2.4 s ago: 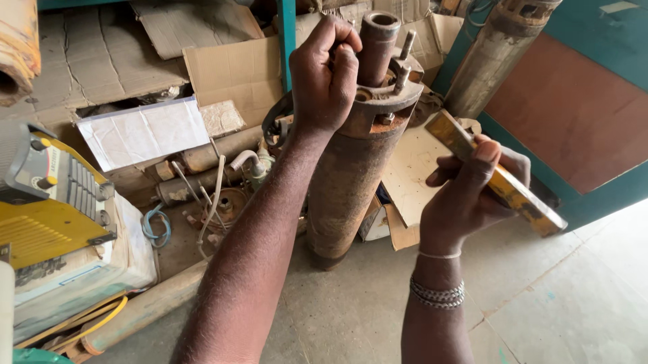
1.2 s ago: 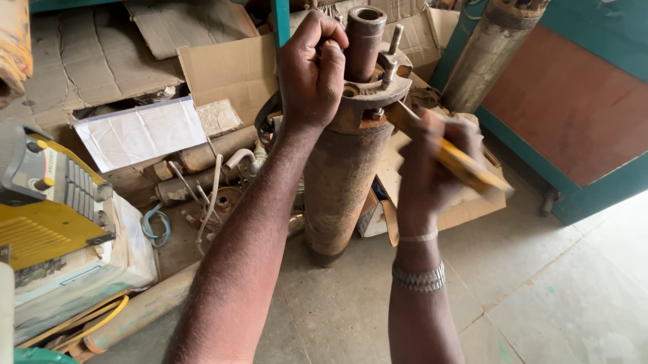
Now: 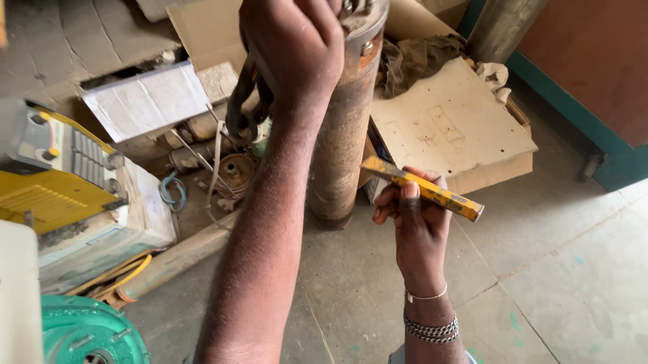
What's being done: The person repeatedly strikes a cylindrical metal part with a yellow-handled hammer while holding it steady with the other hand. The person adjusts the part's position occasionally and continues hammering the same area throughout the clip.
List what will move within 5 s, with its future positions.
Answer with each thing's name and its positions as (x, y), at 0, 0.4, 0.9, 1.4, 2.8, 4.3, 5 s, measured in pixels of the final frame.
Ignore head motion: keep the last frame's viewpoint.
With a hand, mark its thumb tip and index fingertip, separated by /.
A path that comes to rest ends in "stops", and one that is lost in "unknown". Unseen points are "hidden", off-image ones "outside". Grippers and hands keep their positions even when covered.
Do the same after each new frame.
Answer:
yellow steel chisel: (423, 188) (426, 196) (414, 183) (443, 131) (456, 120) (458, 113) (441, 96)
rusty cylindrical pump motor: (343, 113) (340, 119) (333, 126) (339, 118) (344, 115) (346, 124) (346, 121)
left hand: outside outside outside/(318, 6) outside (352, 1)/outside outside (346, 4)/outside
right hand: (411, 186)/(405, 175) (416, 191)/(406, 187) (404, 181)/(419, 165) (431, 129)/(473, 126) (440, 117)/(466, 111) (449, 109)/(462, 101) (436, 96)/(453, 91)

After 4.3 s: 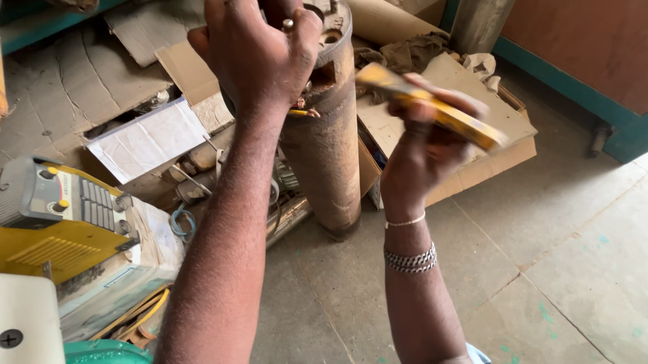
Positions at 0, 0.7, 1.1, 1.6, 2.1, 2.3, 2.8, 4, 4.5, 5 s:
yellow steel chisel: (430, 108) (411, 94) (447, 108) (448, 102) (443, 96) (440, 88) (434, 100) (407, 100) (406, 102) (427, 100)
left hand: (299, 5)/outside (303, 15)/outside (296, 17)/outside stops
right hand: (420, 106)/(434, 95) (405, 94)/(423, 87) (421, 96)/(439, 81) (423, 90)/(439, 78) (429, 91)/(442, 77) (416, 85)/(429, 73) (423, 98)/(438, 84) (406, 97)/(415, 93) (399, 97)/(412, 87) (402, 89)/(417, 80)

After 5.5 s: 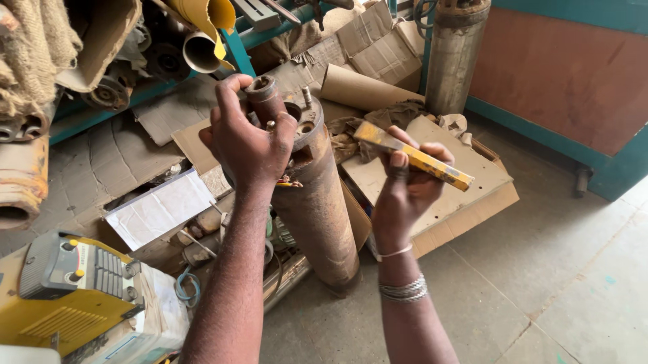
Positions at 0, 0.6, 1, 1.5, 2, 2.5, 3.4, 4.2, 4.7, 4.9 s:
yellow steel chisel: (414, 157) (386, 153) (392, 152) (391, 144) (387, 143) (388, 151) (402, 159) (378, 164) (381, 191) (416, 155)
right hand: (391, 149)/(408, 144) (377, 151)/(392, 144) (380, 149)/(393, 144) (379, 142)/(390, 135) (372, 141)/(385, 133) (364, 147)/(380, 137) (367, 147)/(387, 137) (349, 175)/(357, 162) (361, 198)/(417, 165) (387, 156)/(484, 159)

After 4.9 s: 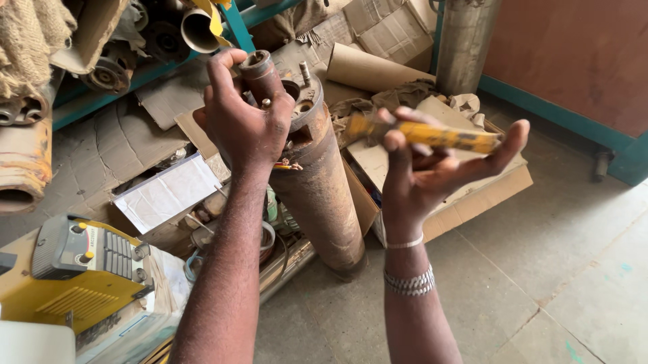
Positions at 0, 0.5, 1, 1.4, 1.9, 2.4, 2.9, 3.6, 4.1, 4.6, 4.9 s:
yellow steel chisel: (422, 134) (395, 115) (388, 111) (419, 119) (416, 121) (408, 121) (395, 120) (376, 124) (378, 138) (380, 138) (386, 137)
left hand: (276, 76)/(245, 58) (274, 86)/(241, 56) (273, 78)/(243, 60) (271, 73)/(242, 56) (271, 76)/(243, 57) (272, 71)/(243, 59) (273, 81)/(239, 57) (273, 89)/(239, 55) (274, 81)/(243, 56) (273, 77)/(247, 64) (272, 73)/(246, 59)
right hand: (391, 136)/(497, 137) (380, 114)/(474, 107) (376, 108)/(466, 104) (394, 110)/(478, 107) (385, 114)/(469, 114) (379, 113)/(461, 109) (380, 115)/(466, 113) (370, 124)/(453, 125) (381, 138)/(463, 150) (389, 139)/(456, 145) (393, 141)/(459, 147)

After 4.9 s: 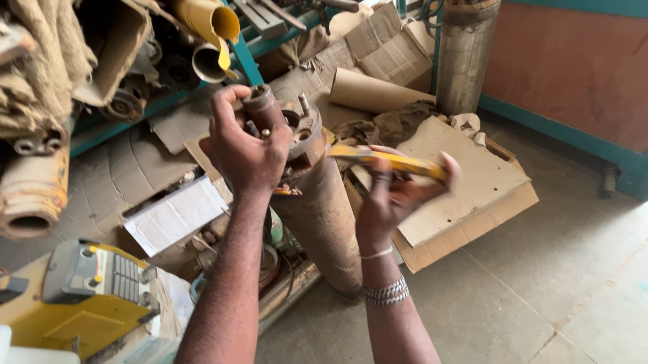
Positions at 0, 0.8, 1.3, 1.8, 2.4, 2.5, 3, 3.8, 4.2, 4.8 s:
yellow steel chisel: (388, 161) (386, 162) (383, 166) (374, 160) (389, 167) (404, 179) (412, 168) (380, 163) (403, 169) (377, 164)
left hand: (278, 106)/(254, 94) (274, 101)/(249, 90) (283, 117)/(251, 90) (280, 111)/(251, 90) (283, 122)/(248, 93) (282, 122)/(248, 92) (286, 118)/(249, 86) (287, 114)/(264, 108) (288, 120)/(266, 118) (284, 113)/(256, 93)
right hand: (395, 164)/(459, 168) (382, 159)/(454, 162) (385, 168)/(456, 172) (377, 163)/(458, 167) (378, 168)/(458, 179) (391, 174)/(475, 192) (391, 163)/(482, 173) (378, 168)/(397, 157) (383, 166)/(399, 155) (376, 164)/(393, 151)

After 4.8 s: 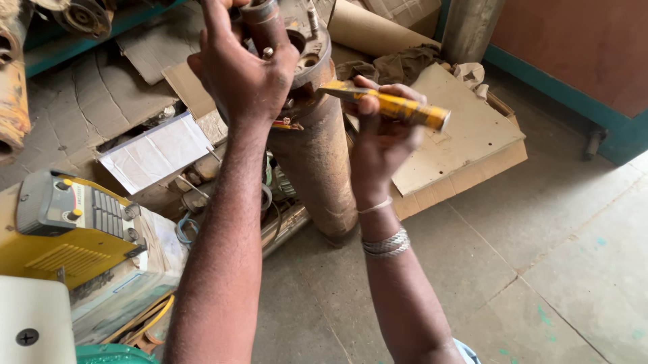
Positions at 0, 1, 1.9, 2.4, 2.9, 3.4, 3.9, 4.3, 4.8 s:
yellow steel chisel: (385, 104) (397, 94) (405, 83) (396, 77) (395, 75) (387, 72) (384, 139) (372, 179) (395, 176)
left hand: (281, 34)/(249, 1) (282, 24)/(250, 1) (279, 22)/(250, 7) (275, 20)/(249, 7) (274, 20)/(248, 10) (274, 30)/(242, 1) (294, 43)/outside (293, 45)/outside (279, 40)/outside
right hand: (385, 104)/(404, 91) (382, 90)/(398, 75) (386, 83)/(395, 69) (387, 76)/(393, 66) (387, 71)/(391, 63) (389, 72)/(393, 62) (366, 139)/(371, 134) (360, 177)/(360, 174) (382, 171)/(381, 171)

